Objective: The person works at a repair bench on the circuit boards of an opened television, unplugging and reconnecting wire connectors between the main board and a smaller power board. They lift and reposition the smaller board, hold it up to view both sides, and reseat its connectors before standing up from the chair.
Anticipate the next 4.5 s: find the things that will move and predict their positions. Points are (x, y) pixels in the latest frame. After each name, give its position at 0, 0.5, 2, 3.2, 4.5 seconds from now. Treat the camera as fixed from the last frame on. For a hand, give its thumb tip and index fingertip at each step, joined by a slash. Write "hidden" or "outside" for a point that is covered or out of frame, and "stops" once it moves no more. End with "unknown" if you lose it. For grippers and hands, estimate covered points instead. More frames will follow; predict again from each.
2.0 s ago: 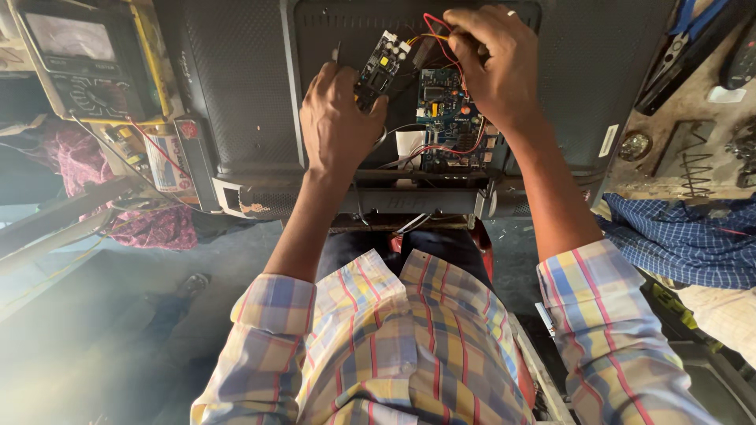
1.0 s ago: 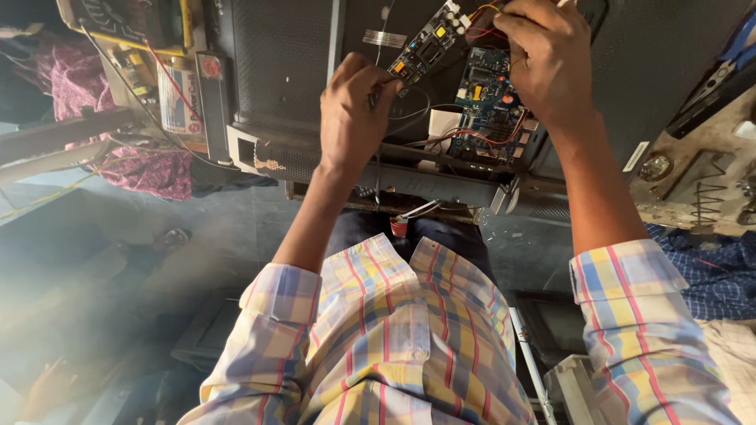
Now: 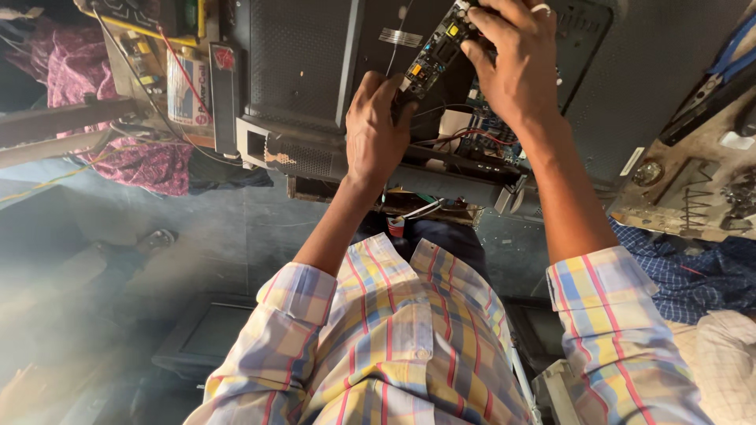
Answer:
small narrow power circuit board: (438, 51) (443, 72) (428, 44) (434, 53) (418, 66)
left hand: (413, 103)/(400, 75) (414, 108)/(405, 101) (399, 88)/(390, 91) (410, 102)/(399, 94) (418, 103)/(395, 91)
right hand: (466, 50)/(473, 19) (467, 75)/(477, 44) (484, 42)/(490, 11) (456, 58)/(465, 23) (454, 68)/(480, 23)

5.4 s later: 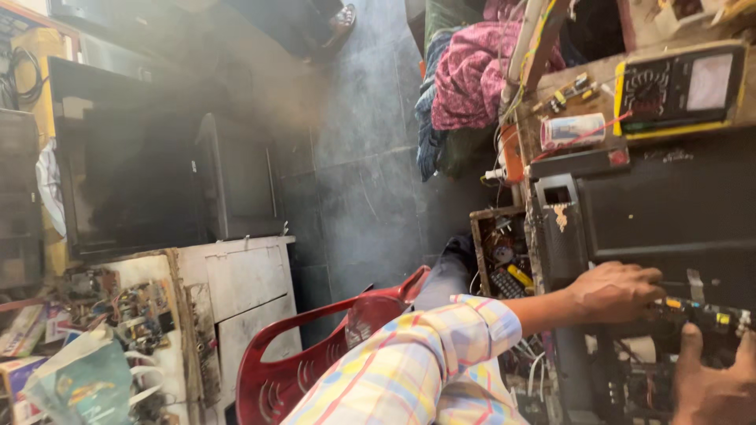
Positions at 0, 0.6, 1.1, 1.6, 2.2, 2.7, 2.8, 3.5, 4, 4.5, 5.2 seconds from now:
small narrow power circuit board: (703, 312) (696, 314) (719, 314) (684, 318) (661, 317) (653, 319) (650, 319) (661, 319) (664, 320) (665, 317) (670, 317)
red and yellow wire bundle: hidden hidden hidden (752, 348) (741, 348) (731, 349) (730, 350) (731, 358) stops
left hand: (662, 319)/(665, 301) (660, 321)/(673, 295) (669, 312)/(679, 301) (656, 330)/(684, 309) (654, 342)/(674, 314) (650, 340)/(671, 314) (649, 341)/(669, 314) (658, 337)/(679, 311) (663, 339)/(681, 310) (661, 337)/(683, 308) (637, 312)/(676, 309)
right hand: (683, 340)/(739, 345) (688, 331)/(700, 329) (694, 328)/(736, 331) (692, 333)/(748, 349) (676, 340)/(711, 349) (673, 345)/(700, 352) (674, 345)/(699, 352) (686, 346)/(717, 349) (710, 360)/(738, 360) (693, 359)/(716, 360) (641, 349)/(662, 343)

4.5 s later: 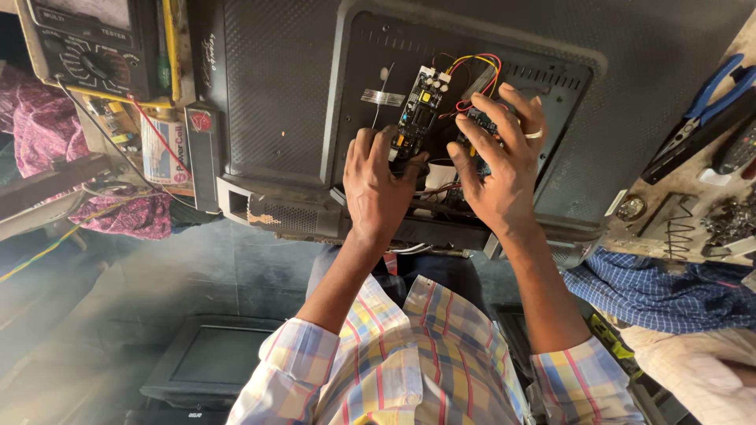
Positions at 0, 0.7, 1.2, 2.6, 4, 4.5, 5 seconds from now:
small narrow power circuit board: (418, 111) (416, 116) (405, 129) (400, 136) (422, 118) stops
left hand: (422, 156)/(394, 127) (387, 173)/(389, 142) (382, 167)/(385, 146) (365, 174)/(373, 147) (367, 157)/(359, 141) (321, 136)/(312, 124) (378, 135)/(372, 124)
right hand: (448, 147)/(458, 122) (423, 192)/(421, 174) (421, 176)/(414, 157) (393, 299)/(385, 286) (557, 316)/(569, 309) (708, 305)/(715, 297) (723, 285)/(730, 281)

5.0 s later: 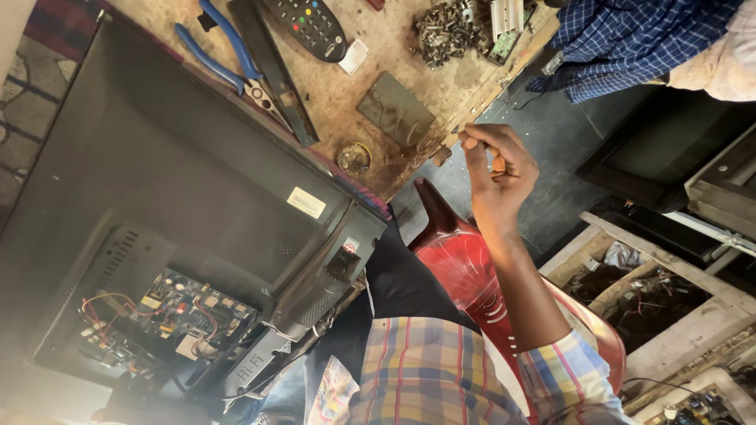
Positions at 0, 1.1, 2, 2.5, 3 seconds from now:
left hand: (134, 369)/(135, 359) outside/(102, 410) outside (359, 413)/(367, 399) outside
right hand: (469, 138)/(468, 128) (275, 322)/(269, 322) outside outside outside

